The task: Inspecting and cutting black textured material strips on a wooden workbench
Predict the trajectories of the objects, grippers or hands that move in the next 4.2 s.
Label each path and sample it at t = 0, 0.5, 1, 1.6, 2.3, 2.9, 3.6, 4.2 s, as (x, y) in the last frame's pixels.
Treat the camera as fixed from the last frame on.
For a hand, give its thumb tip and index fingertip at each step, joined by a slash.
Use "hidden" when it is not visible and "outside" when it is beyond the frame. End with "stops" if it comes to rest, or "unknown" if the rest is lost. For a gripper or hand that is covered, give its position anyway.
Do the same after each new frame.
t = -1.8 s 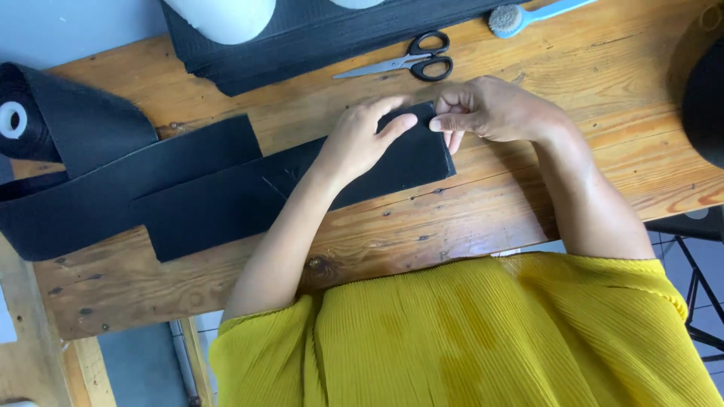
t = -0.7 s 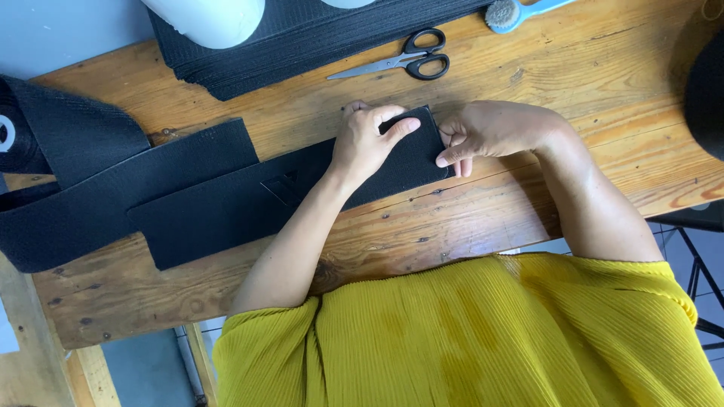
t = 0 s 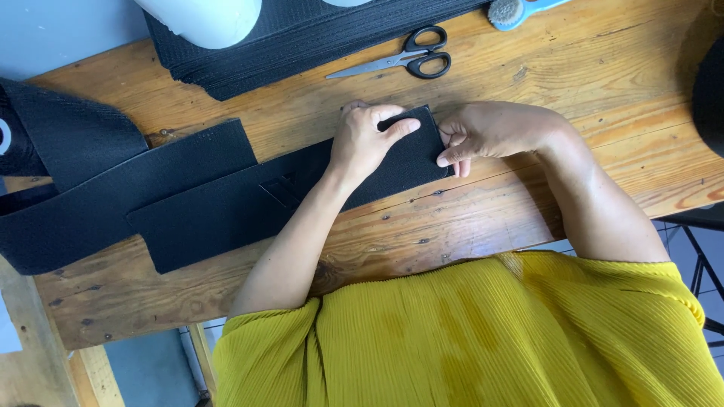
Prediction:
left hand: (418, 117)/(406, 116) (422, 120)/(407, 113) (420, 120)/(413, 99) (417, 115)/(411, 101) (420, 117)/(413, 100) (420, 119)/(407, 107) (424, 130)/(404, 116) (423, 128)/(403, 113)
right hand: (442, 162)/(453, 167) (432, 161)/(454, 167) (430, 145)/(453, 159) (427, 133)/(442, 148) (430, 136)/(441, 145) (430, 146)/(439, 153) (442, 152)/(448, 163) (439, 151)/(451, 161)

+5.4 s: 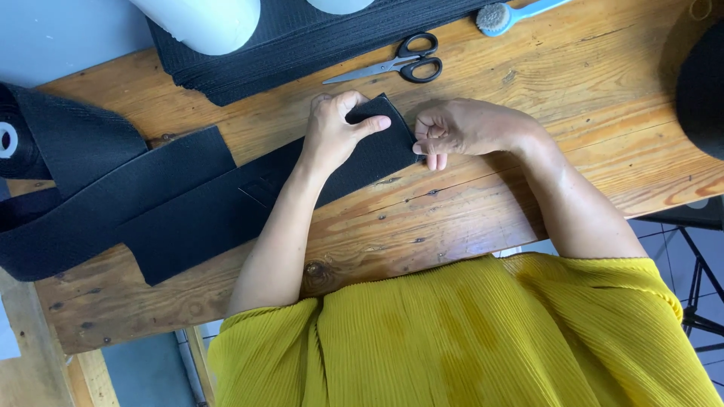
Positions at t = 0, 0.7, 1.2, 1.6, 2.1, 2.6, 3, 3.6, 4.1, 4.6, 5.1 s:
black textured strip: (269, 192) (267, 192) (267, 192) (265, 190) (257, 192) (246, 202) (245, 203) (247, 199) (246, 200) (247, 200) (237, 199)
black-handled scissors: (395, 64) (404, 72) (453, 116) (454, 160) (411, 97) (385, 119) (388, 119) (391, 116) (396, 112) (405, 102) (420, 154)
left hand: (394, 119)/(376, 109) (390, 120)/(374, 112) (389, 115)/(374, 106) (389, 116)/(374, 107) (389, 111)/(372, 105) (358, 119)/(353, 116) (362, 102)/(361, 108) (360, 99)/(361, 104) (363, 108)/(355, 112) (365, 110)/(352, 113) (351, 102)/(341, 103)
right hand: (415, 154)/(428, 158) (422, 85)/(425, 57) (469, 153)/(462, 149) (452, 181)/(450, 187) (405, 141)/(417, 100) (383, 149)/(388, 106) (385, 150)/(393, 109) (387, 144)/(396, 103) (388, 144)/(400, 103) (391, 145)/(403, 111) (422, 177)/(424, 187)

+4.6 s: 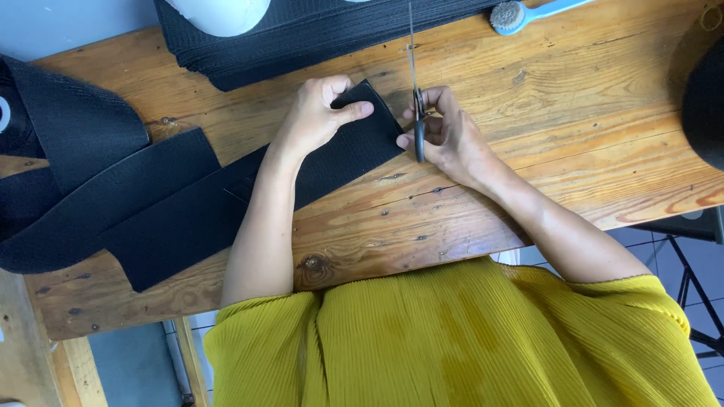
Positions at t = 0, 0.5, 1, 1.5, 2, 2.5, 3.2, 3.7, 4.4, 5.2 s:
black-handled scissors: (416, 98) (430, 151) (421, 159) (418, 157) stops
left hand: (375, 104)/(362, 106) (362, 95)/(351, 96) stops
right hand: (400, 141)/(414, 107) (432, 175)/(432, 185) (423, 180)/(431, 194) (419, 177)/(434, 189) (420, 176)/(433, 188) (420, 177)/(433, 186) (418, 176)/(436, 187) (420, 176)/(436, 184) stops

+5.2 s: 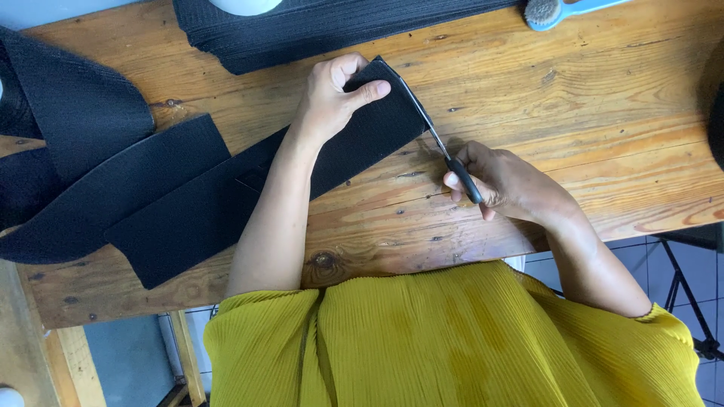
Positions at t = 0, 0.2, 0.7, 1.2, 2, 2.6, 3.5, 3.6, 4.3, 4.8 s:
right hand: (446, 180)/(458, 185) (444, 177)/(456, 183) (441, 181)/(458, 179) (446, 186)/(457, 183) (440, 178)/(459, 174) (450, 185)/(455, 180) (440, 177)/(458, 171) (443, 173)/(462, 172) (441, 177)/(451, 164) (435, 173)/(455, 168)

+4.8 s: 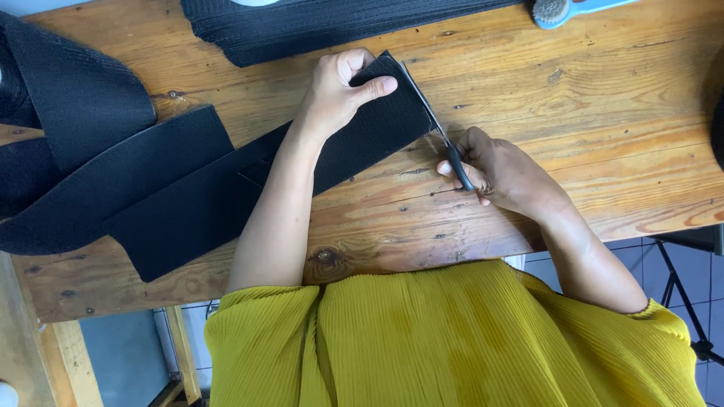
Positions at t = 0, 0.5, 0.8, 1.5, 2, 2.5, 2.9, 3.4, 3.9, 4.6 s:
black-handled scissors: (445, 138) (442, 134) (440, 131) (440, 133) (437, 128) (438, 128) (437, 127) (435, 123) (435, 125) (429, 117)
right hand: (441, 171)/(461, 165) (473, 189)/(465, 152) (436, 169)/(460, 157) (437, 171)/(461, 162) (447, 172)/(459, 152) (442, 164)/(462, 157) (468, 185)/(460, 147) (429, 164)/(458, 146) (433, 162)/(458, 147) (462, 183)/(460, 133)

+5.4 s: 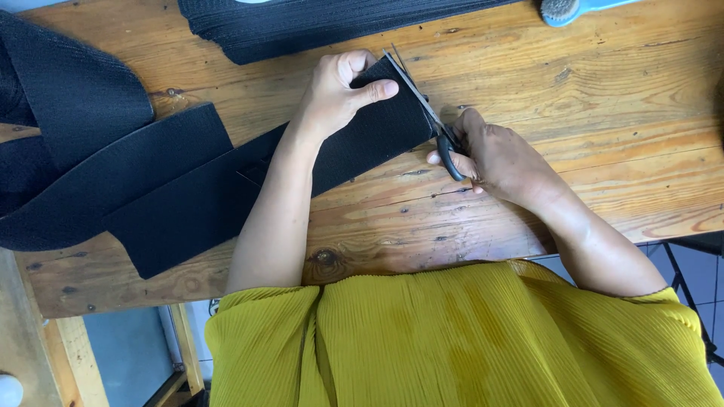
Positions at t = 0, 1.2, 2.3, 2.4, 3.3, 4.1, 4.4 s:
black-handled scissors: (436, 120) (433, 117) (431, 111) stops
left hand: (398, 86)/(383, 88) (398, 87)/(380, 90) (399, 88)/(388, 87) (399, 88)/(382, 90) (400, 91)/(399, 80) (400, 91)/(400, 79) (400, 90)/(387, 90)
right hand: (436, 161)/(462, 143) (427, 160)/(462, 137) (426, 153)/(460, 130) (427, 153)/(461, 132) (427, 152)/(461, 120) (425, 152)/(459, 122) (432, 143)/(461, 124)

